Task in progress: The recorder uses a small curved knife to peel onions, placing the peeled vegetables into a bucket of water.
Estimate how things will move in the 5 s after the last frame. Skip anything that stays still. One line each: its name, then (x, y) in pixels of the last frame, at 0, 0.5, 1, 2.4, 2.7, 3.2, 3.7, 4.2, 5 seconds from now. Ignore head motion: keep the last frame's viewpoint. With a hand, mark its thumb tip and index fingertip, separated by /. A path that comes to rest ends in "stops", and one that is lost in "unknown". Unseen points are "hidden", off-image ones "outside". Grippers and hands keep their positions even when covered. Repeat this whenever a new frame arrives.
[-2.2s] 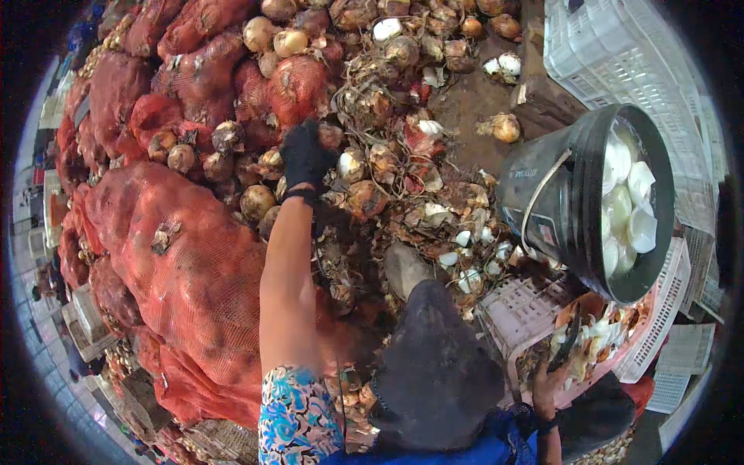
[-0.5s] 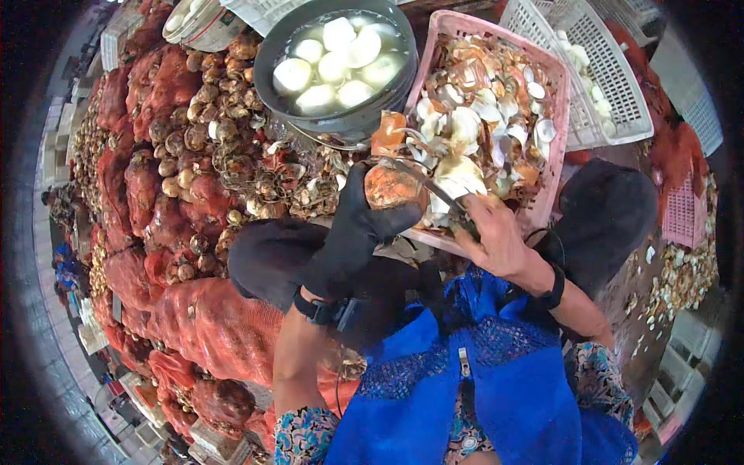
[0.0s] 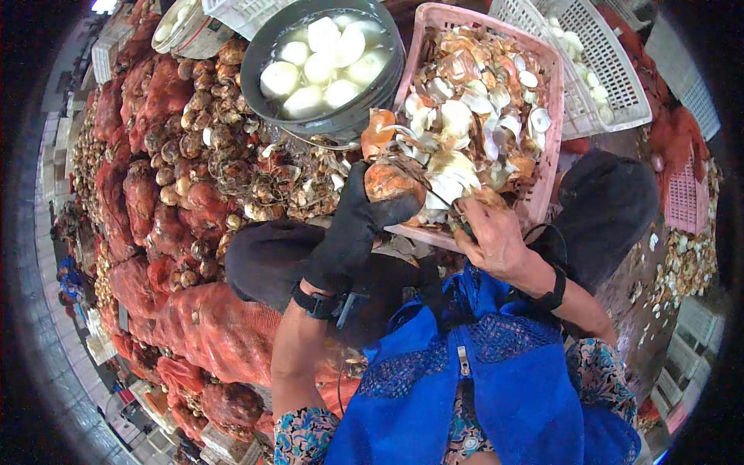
onion: (393, 185) (397, 182) (408, 187) (395, 187) (394, 185) (397, 188) (392, 177) (374, 180) (361, 174)
small curved knife: (432, 192) (435, 196) (439, 148) (423, 188) (424, 197) (424, 192) (419, 178) (423, 176) (479, 82)
left hand: (421, 210)/(397, 171) (420, 198)/(405, 172) (431, 209)/(413, 167) (413, 214)/(400, 157) (417, 213)/(401, 163) (419, 203)/(402, 170) (413, 195)/(408, 168) (379, 192)/(387, 163) (358, 182)/(365, 157)
right hand: (458, 232)/(462, 209) (460, 232)/(463, 214) (460, 191)/(461, 172) (450, 223)/(447, 194) (456, 226)/(451, 200) (453, 223)/(450, 198) (452, 213)/(451, 191) (441, 205)/(441, 175) (487, 110)/(496, 98)

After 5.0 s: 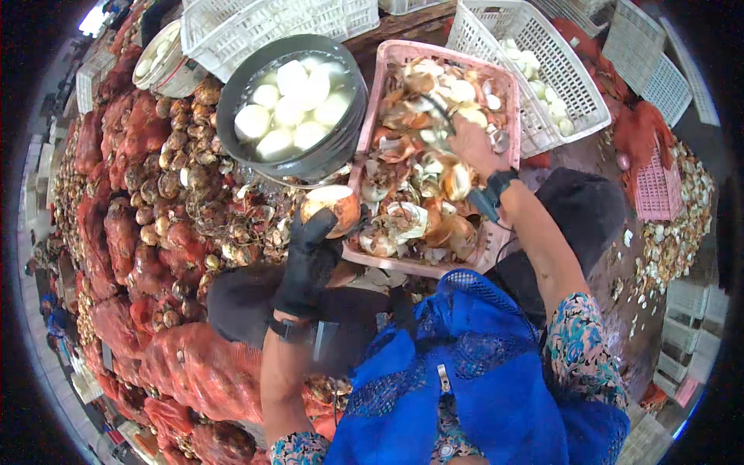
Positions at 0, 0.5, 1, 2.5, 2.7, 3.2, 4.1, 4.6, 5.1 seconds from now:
onion: (331, 209) (345, 204) (331, 194) (318, 185) (323, 188) (342, 191) (357, 202) (366, 209) (359, 205)
small curved knife: (439, 113) (410, 182) (390, 204) (375, 200) (378, 198) (407, 188) (382, 147) (386, 159) (397, 150)
left hand: (328, 216)/(334, 194) (344, 215)/(344, 177) (341, 204)/(338, 174) (324, 186)/(320, 175) (337, 189)/(320, 179) (332, 195)/(350, 167) (329, 195)/(358, 177) (359, 200)/(373, 190) (351, 198)/(365, 183)
right hand: (448, 139)/(457, 126) (422, 219)/(432, 195) (401, 243)/(407, 217) (403, 238)/(406, 217) (407, 231)/(407, 210) (419, 221)/(421, 221) (392, 194)/(392, 175) (399, 212)/(396, 198) (398, 205)/(405, 177)

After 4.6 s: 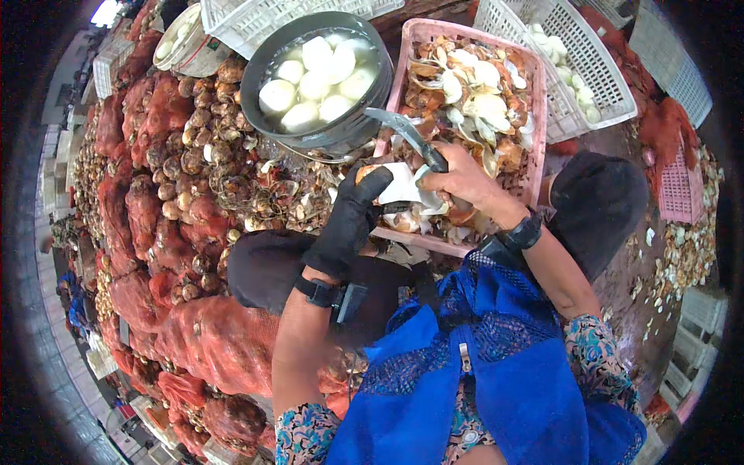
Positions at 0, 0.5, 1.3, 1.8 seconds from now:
small curved knife: (410, 134) (422, 125) (413, 146) (428, 124)
right hand: (423, 187)/(420, 174) (422, 180)/(430, 153) (421, 189)/(426, 137) (441, 178)/(445, 126)

